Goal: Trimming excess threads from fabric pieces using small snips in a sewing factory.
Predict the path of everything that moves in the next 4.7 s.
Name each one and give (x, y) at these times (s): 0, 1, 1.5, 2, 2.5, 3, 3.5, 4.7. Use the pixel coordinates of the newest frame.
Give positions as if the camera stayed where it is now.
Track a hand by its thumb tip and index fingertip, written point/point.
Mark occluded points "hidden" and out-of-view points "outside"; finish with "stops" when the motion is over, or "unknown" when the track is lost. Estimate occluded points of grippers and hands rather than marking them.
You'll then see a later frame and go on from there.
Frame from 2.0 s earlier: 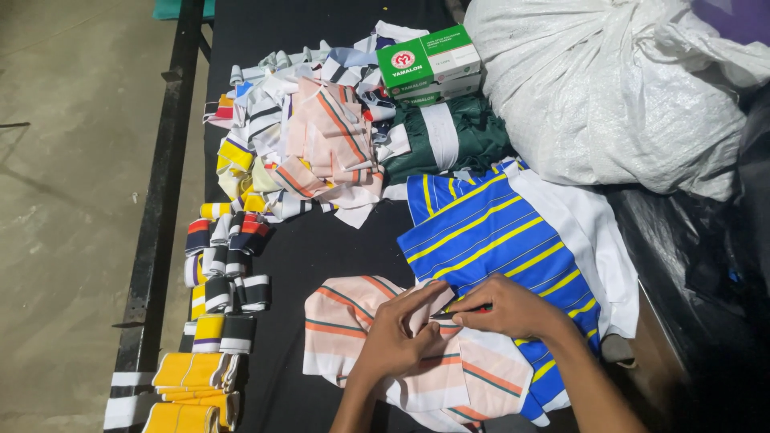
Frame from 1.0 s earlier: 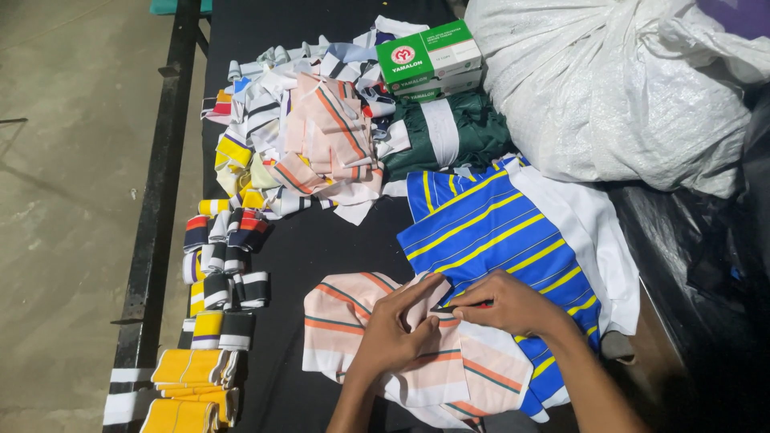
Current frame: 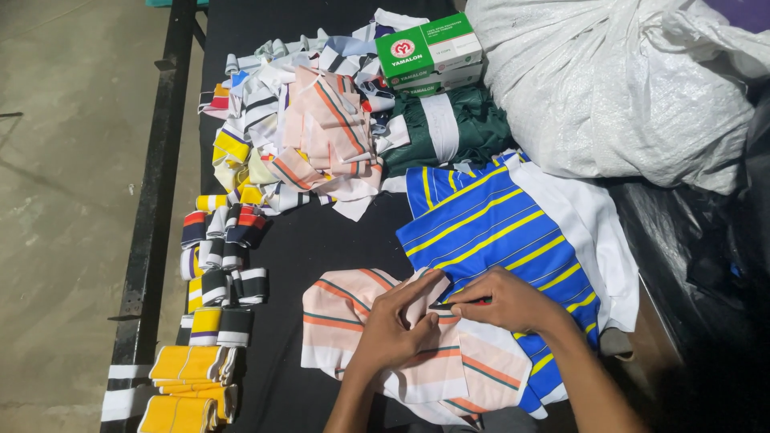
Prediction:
small black thread snips: (464, 303) (465, 304) (466, 305) (478, 297) (466, 282) (527, 252) (511, 254) (484, 273)
peach striped fabric piece: (414, 344) (413, 345) (414, 346) (414, 345) (419, 338) (422, 324) (420, 323) (423, 331)
left hand: (433, 314)/(442, 271) (435, 316)/(443, 272) (433, 319)/(444, 273) (435, 307)/(442, 276) (438, 306)/(438, 265) (397, 293)/(390, 286) (372, 307)/(362, 301) (410, 298)/(407, 295)
right hand: (452, 312)/(444, 307) (454, 313)/(445, 310) (454, 313)/(446, 312) (468, 304)/(452, 301) (439, 298)/(438, 293) (505, 268)/(503, 263) (494, 265)/(490, 261) (461, 285)/(470, 291)

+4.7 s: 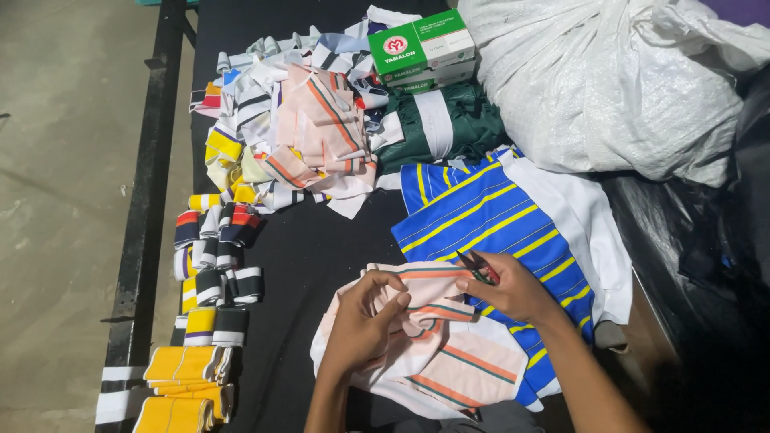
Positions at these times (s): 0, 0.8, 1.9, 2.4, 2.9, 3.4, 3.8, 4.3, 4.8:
small black thread snips: (479, 268) (471, 273) (472, 265) (474, 268) (466, 295) stops
left hand: (406, 294)/(403, 291) (409, 307)/(438, 311) (439, 310)/(443, 302) (434, 302)/(438, 294) (431, 302)/(434, 286) (434, 302)/(436, 286) (437, 303)/(440, 287) (436, 304)/(438, 284) (436, 303)/(439, 280)
right hand: (457, 281)/(465, 286) (449, 285)/(454, 285) (449, 276)/(460, 278) (454, 277)/(455, 266) (459, 298)/(451, 297) (461, 298)/(453, 299) (458, 299)/(458, 308) (451, 297)/(445, 304) (455, 297)/(446, 299)

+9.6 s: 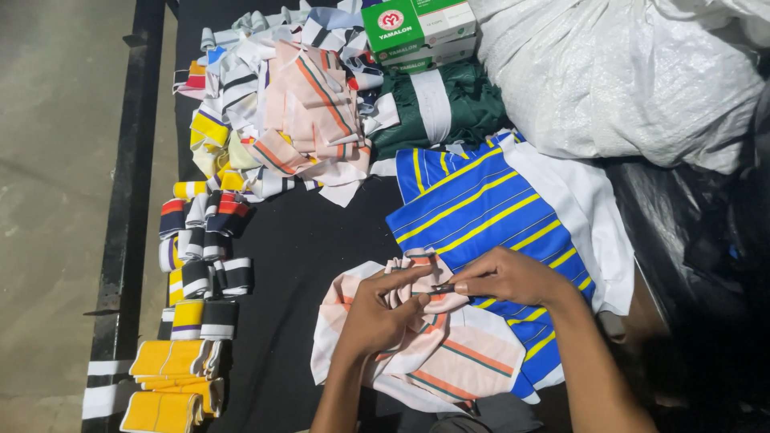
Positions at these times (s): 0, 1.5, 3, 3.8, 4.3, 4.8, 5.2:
right hand: (456, 287)/(442, 291) (452, 284)/(446, 289) (458, 282)/(448, 282) (452, 287)/(445, 285) (454, 284)/(469, 301) (453, 286)/(444, 289) (451, 287)/(444, 289)

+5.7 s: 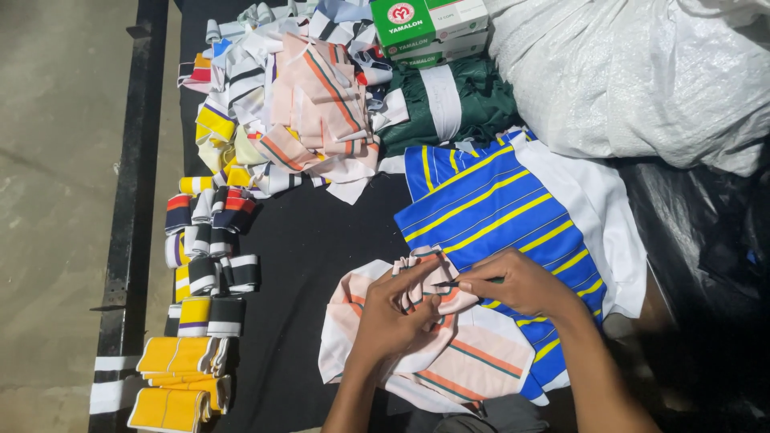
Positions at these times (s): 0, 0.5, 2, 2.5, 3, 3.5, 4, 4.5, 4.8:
right hand: (462, 286)/(455, 286) (461, 287)/(452, 287) (459, 289)/(452, 290) (459, 290)/(454, 291) (459, 287)/(453, 289) (458, 289)/(451, 290) (460, 286)/(445, 286) (460, 287)/(465, 300) (459, 289)/(452, 290)

